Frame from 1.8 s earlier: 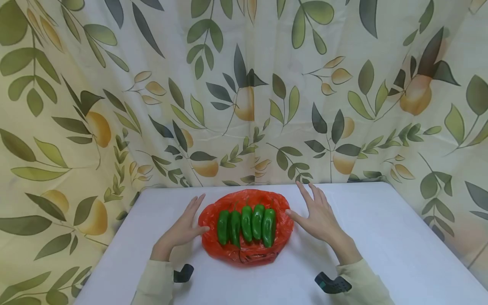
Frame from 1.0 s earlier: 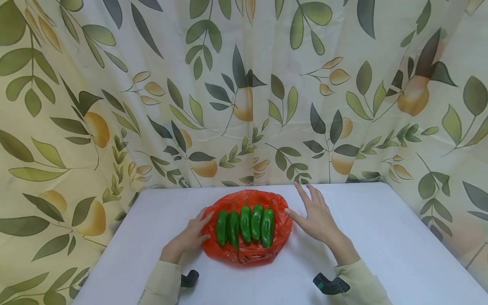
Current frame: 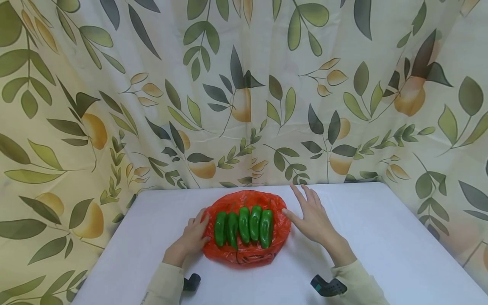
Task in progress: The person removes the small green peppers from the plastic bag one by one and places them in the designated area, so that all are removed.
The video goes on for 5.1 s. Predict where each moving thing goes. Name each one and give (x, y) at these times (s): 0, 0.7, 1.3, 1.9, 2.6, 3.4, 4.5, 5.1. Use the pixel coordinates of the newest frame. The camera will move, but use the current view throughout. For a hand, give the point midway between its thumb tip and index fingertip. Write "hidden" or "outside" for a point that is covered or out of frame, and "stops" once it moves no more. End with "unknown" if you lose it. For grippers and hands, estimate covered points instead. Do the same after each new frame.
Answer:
right hand: (295, 197) (295, 197) (293, 199) (277, 205) (264, 212) (244, 217) (235, 223) (248, 221)

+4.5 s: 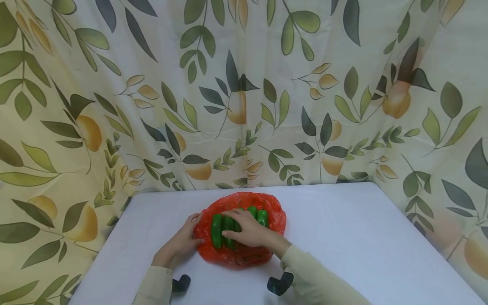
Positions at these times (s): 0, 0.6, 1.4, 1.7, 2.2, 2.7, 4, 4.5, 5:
small green pepper: (262, 219) (262, 219) (262, 219) (259, 229) (261, 229) (260, 229) (275, 219) (276, 219) (281, 214)
right hand: (231, 223) (245, 221) (261, 221) (262, 222) (264, 222) (264, 217) (277, 211) (279, 210) (286, 206)

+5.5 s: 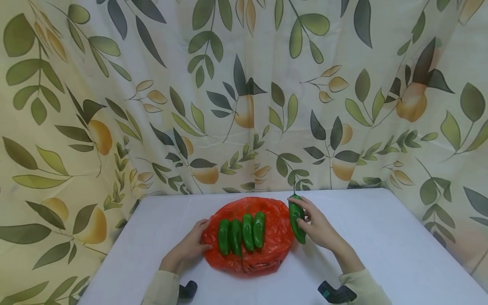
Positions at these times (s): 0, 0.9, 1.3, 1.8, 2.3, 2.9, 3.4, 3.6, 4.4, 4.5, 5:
small green pepper: (297, 219) (297, 220) (303, 218) (308, 217) (307, 224) (306, 228) (305, 230) (305, 229) stops
right hand: (301, 209) (302, 208) (307, 206) (310, 207) (311, 213) (309, 217) (308, 219) (308, 218) (315, 216) (316, 214) (312, 205)

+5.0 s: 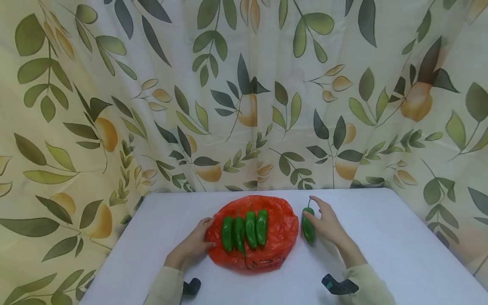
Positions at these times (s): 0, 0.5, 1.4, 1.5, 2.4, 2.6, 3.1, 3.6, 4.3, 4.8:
small green pepper: (262, 227) (262, 227) (262, 229) (262, 229) (266, 226) (268, 225) (271, 232) (271, 235) (276, 214) (296, 204)
right hand: (315, 204) (283, 213) (267, 233) (267, 235) (269, 232) (270, 230) (273, 235) (275, 235) (285, 209) (303, 200)

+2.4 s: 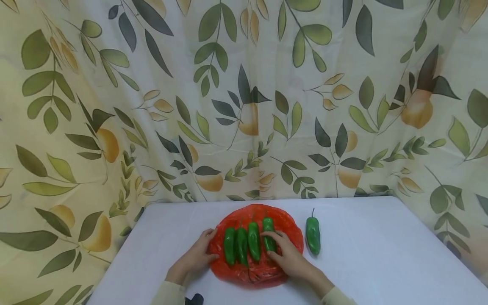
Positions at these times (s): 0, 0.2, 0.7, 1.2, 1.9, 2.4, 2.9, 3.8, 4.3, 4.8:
small green pepper: (268, 236) (271, 235) (274, 242) (274, 245) (279, 223) (299, 212) (314, 213) (319, 216) stops
right hand: (272, 242) (274, 240) (276, 245) (278, 245) (288, 217) (306, 208) (320, 205) (325, 208) stops

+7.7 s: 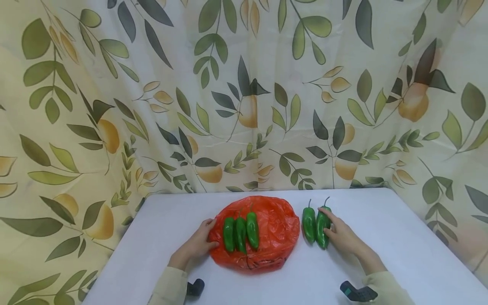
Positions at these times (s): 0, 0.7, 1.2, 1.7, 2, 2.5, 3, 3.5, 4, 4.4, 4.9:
right hand: (330, 218) (329, 218) (329, 216) (334, 212) (333, 207) (319, 207) (303, 209) (283, 212) (266, 221) (261, 227) (259, 230)

